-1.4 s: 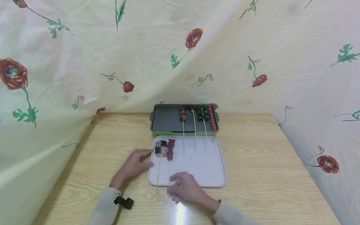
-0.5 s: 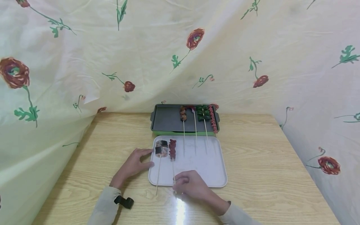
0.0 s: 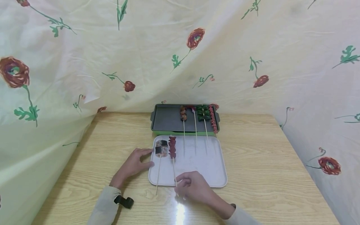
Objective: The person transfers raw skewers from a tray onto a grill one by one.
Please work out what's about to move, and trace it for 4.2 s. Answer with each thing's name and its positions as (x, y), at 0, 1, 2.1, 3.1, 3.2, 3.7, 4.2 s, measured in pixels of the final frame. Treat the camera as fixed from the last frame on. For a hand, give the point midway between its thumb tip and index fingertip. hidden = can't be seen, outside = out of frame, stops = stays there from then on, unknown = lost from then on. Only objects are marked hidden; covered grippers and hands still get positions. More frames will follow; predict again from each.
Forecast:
red meat skewer: (173, 155) (175, 128) (176, 114) (175, 117) stops
right hand: (181, 186) (182, 160) (181, 139) stops

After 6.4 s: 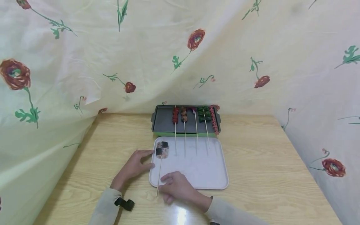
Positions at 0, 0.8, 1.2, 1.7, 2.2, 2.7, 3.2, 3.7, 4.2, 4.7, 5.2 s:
fish chunk skewer with dark skin: (162, 155) (162, 155) (162, 154) (163, 154) (164, 156) (162, 148) (162, 139) (165, 126) (167, 117) stops
right hand: (165, 185) (162, 188) (163, 186) (165, 185) (168, 188) (169, 188) (170, 177) (172, 161) (172, 146) (170, 141) (168, 137)

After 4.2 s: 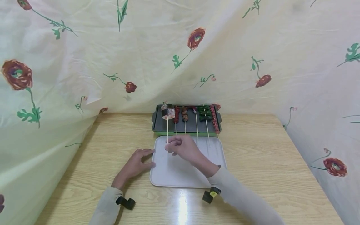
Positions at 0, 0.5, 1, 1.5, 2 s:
right hand: (172, 145) (170, 140) (169, 136) stops

